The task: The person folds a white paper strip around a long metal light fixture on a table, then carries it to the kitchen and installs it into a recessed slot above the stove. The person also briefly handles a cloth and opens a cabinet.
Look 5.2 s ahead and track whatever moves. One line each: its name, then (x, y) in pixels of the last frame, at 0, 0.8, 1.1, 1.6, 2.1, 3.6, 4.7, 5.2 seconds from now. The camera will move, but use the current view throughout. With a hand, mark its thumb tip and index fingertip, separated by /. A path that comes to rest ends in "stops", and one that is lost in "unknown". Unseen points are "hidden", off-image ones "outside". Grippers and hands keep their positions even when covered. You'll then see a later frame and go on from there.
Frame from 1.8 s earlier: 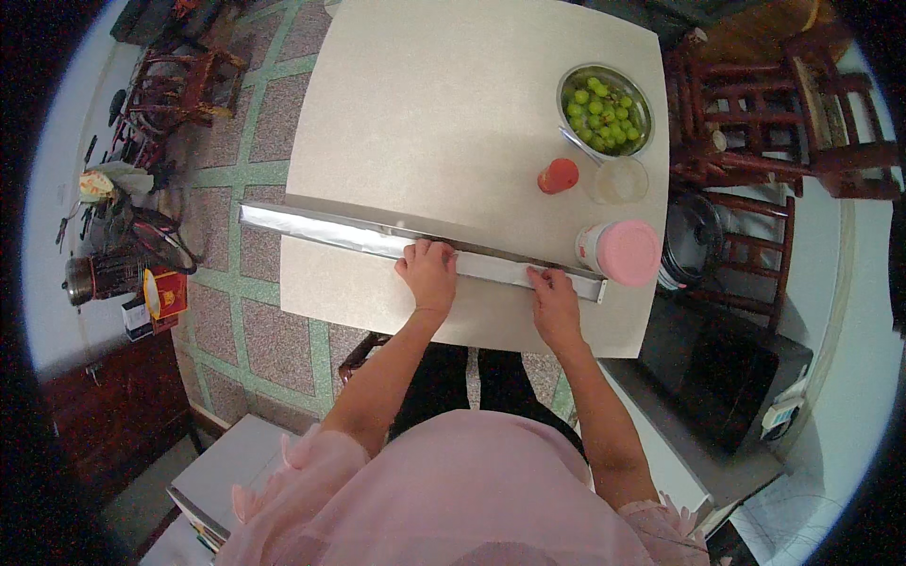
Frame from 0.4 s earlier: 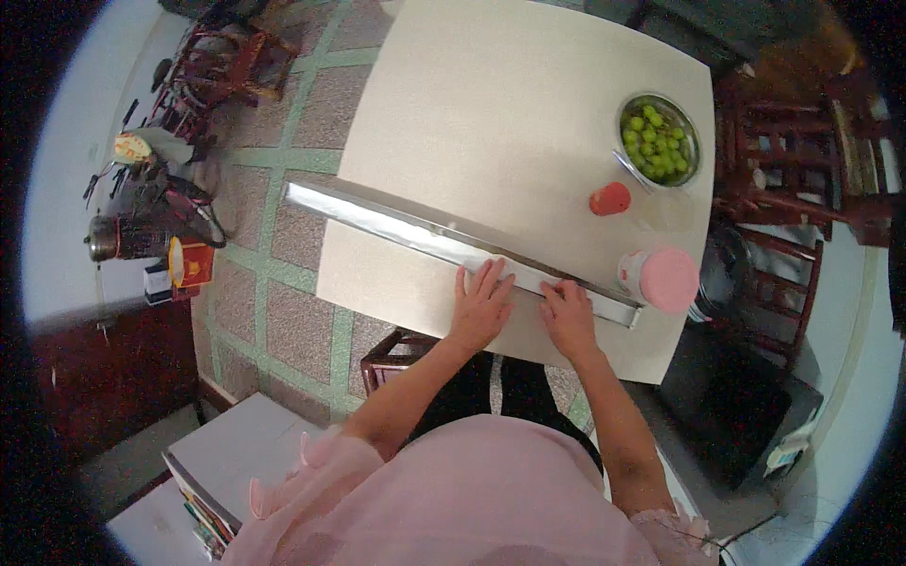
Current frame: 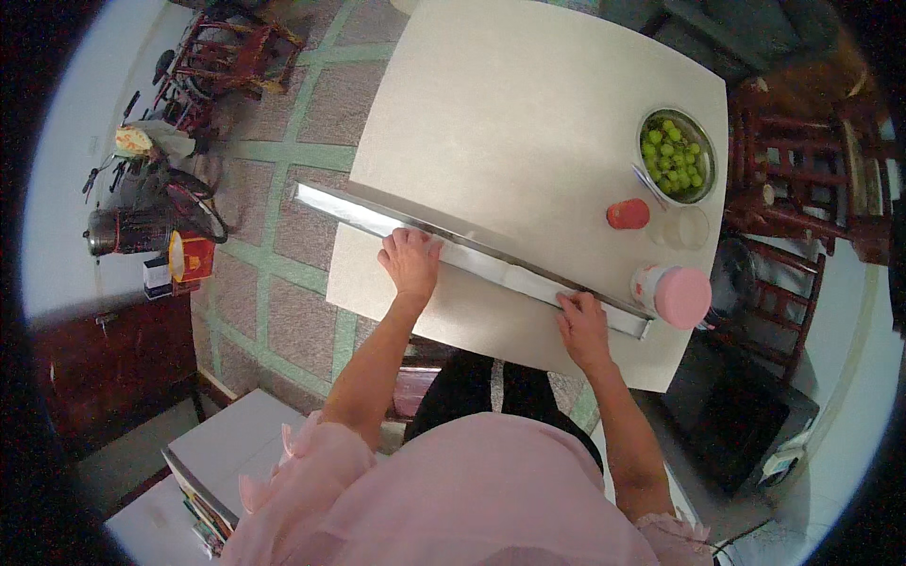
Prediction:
left hand: (435, 246)/(424, 241) (429, 244)/(423, 241) (430, 246)/(421, 241) (360, 231)/(351, 226) (364, 226)/(355, 224) (409, 266)/(428, 252) stops
right hand: (562, 321)/(562, 298) (560, 320)/(562, 299) (508, 300)/(506, 281) (513, 301)/(510, 281) (515, 301)/(511, 282) (459, 255)/(454, 250) (458, 275)/(458, 265) (517, 282)/(528, 285)

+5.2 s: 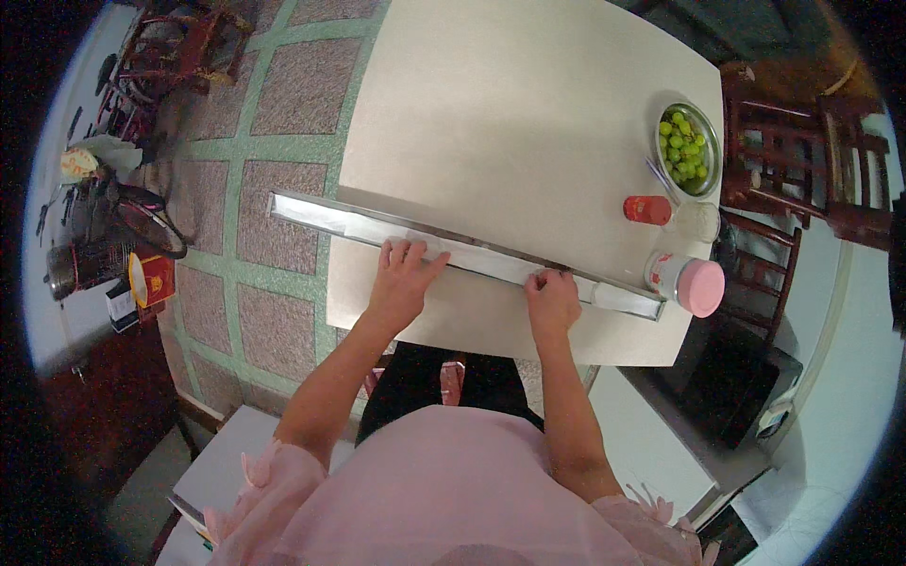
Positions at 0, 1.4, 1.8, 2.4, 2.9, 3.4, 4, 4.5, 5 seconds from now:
left hand: (418, 278)/(443, 256) (419, 280)/(445, 255) (398, 295)/(405, 262) (302, 211)/(305, 207) (326, 219)/(324, 217) (326, 218)/(323, 218) (320, 212)/(318, 215) (290, 205)/(296, 210) (299, 209)/(297, 209)
right hand: (533, 279)/(544, 281) (533, 283)/(531, 270) (523, 288)/(519, 268) (412, 275)/(398, 257) (361, 239)/(360, 235) (359, 238)/(354, 229) (369, 268)/(365, 237) (383, 277)/(386, 243) (373, 275)/(375, 240)

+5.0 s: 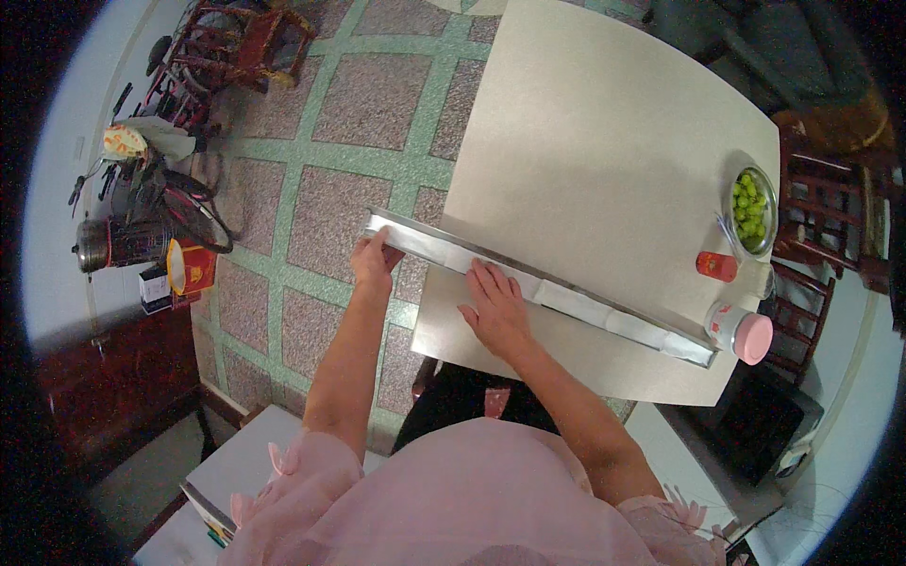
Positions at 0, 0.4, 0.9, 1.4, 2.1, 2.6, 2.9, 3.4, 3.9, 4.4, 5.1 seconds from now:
left hand: (384, 231)/(380, 230) (379, 228)/(381, 233) (514, 308)/(523, 293) (509, 307)/(528, 285) (505, 308)/(531, 290) stops
right hand: (466, 308)/(473, 274) (478, 330)/(483, 295) (567, 334)/(572, 307) (546, 327)/(551, 304) (590, 339)/(601, 321) (605, 337)/(611, 323) (606, 342)/(614, 326) (651, 346)/(661, 346) (687, 348)/(683, 348) (651, 349)/(661, 336) (591, 338)/(608, 318)

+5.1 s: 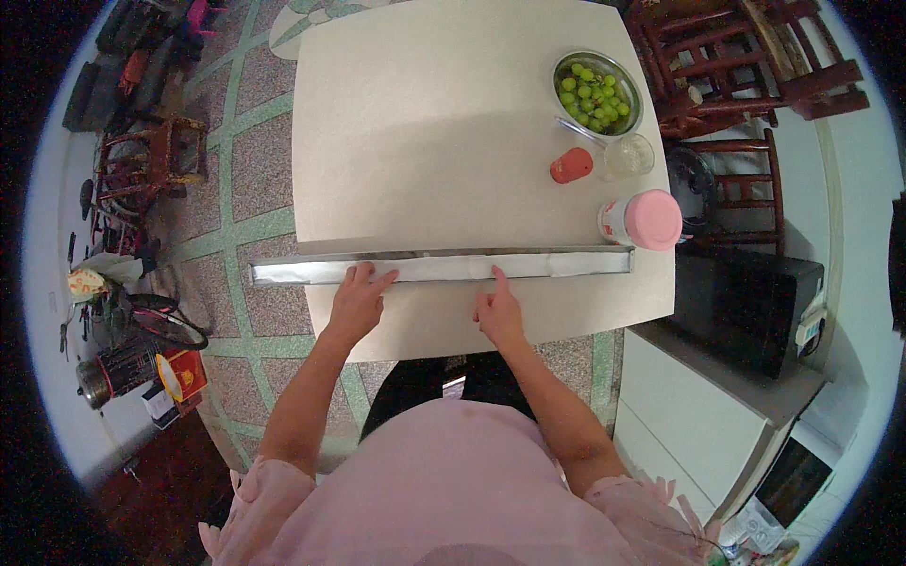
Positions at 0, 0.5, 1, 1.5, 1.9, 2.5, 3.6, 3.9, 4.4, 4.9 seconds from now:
right hand: (482, 294)/(495, 269) (477, 298)/(489, 269) (398, 306)/(406, 273) (392, 303)/(404, 274) (412, 290)/(413, 265) (410, 271)/(411, 267) (416, 301)/(408, 274) (417, 299)/(407, 276) (571, 269)/(575, 266) (551, 270)/(563, 267)

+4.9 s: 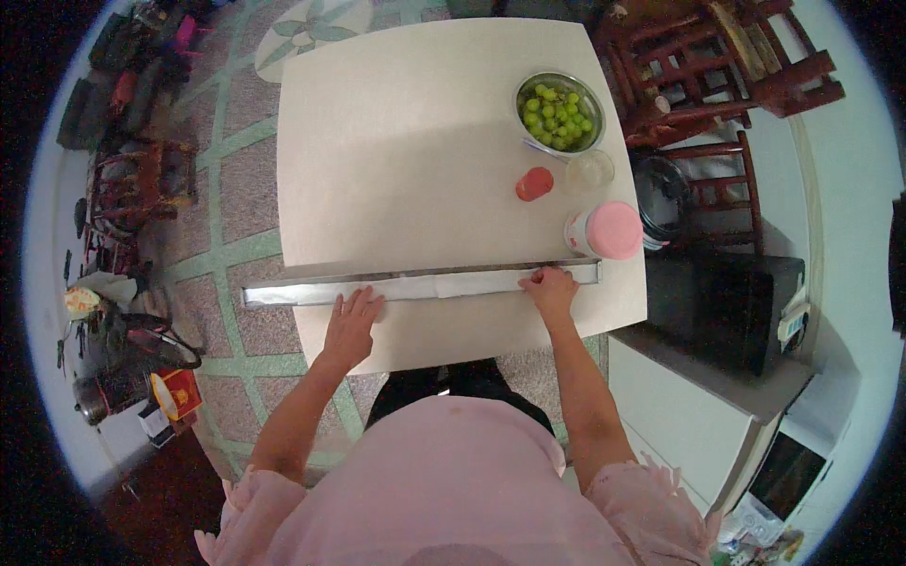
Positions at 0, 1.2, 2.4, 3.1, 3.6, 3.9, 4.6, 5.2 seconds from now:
long metal fixture: (426, 283) (424, 282) (381, 274) (188, 336) (161, 417) (192, 454) (212, 476) (215, 503)
left hand: (363, 327)/(379, 299) (502, 306)/(513, 277) (359, 357)/(359, 344) (154, 369)/(157, 366) (142, 438)/(142, 434) (175, 472)/(177, 469) (199, 498)/(201, 495) (201, 520)/(206, 518)
right hand: (523, 284)/(535, 280) (563, 290)/(573, 273) (394, 284)/(399, 276) (174, 364)/(174, 359) (144, 430)/(148, 424) (145, 439)/(150, 437) (188, 493)/(188, 486) (193, 523)/(192, 515)

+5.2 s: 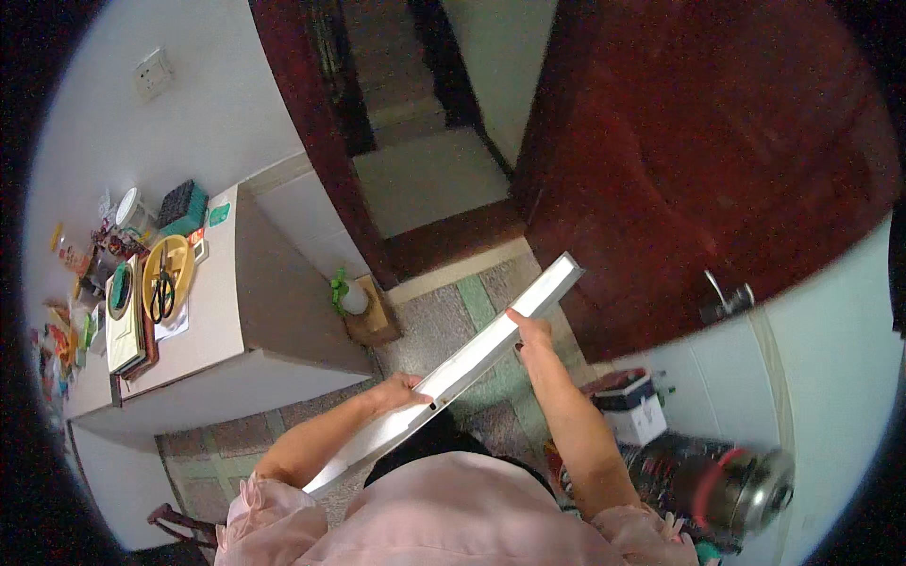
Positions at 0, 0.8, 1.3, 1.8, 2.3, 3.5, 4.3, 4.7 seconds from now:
long metal fixture: (447, 385) (434, 183) (413, 164) (361, 125) (302, 113) (234, 125) (175, 146) (157, 153)
left hand: (433, 403)/(433, 394) (428, 200)/(424, 209) (417, 167)/(410, 181) (368, 134)/(364, 143) (302, 109)/(302, 115) (237, 121)/(239, 127) (176, 145)/(177, 150) (156, 154)/(157, 158)
right hand: (508, 308)/(519, 315) (464, 118)/(467, 125) (408, 110)/(414, 118) (348, 95)/(347, 102) (302, 109)/(298, 113) (227, 123)/(228, 131) (170, 140)/(169, 149) (156, 146)/(154, 152)

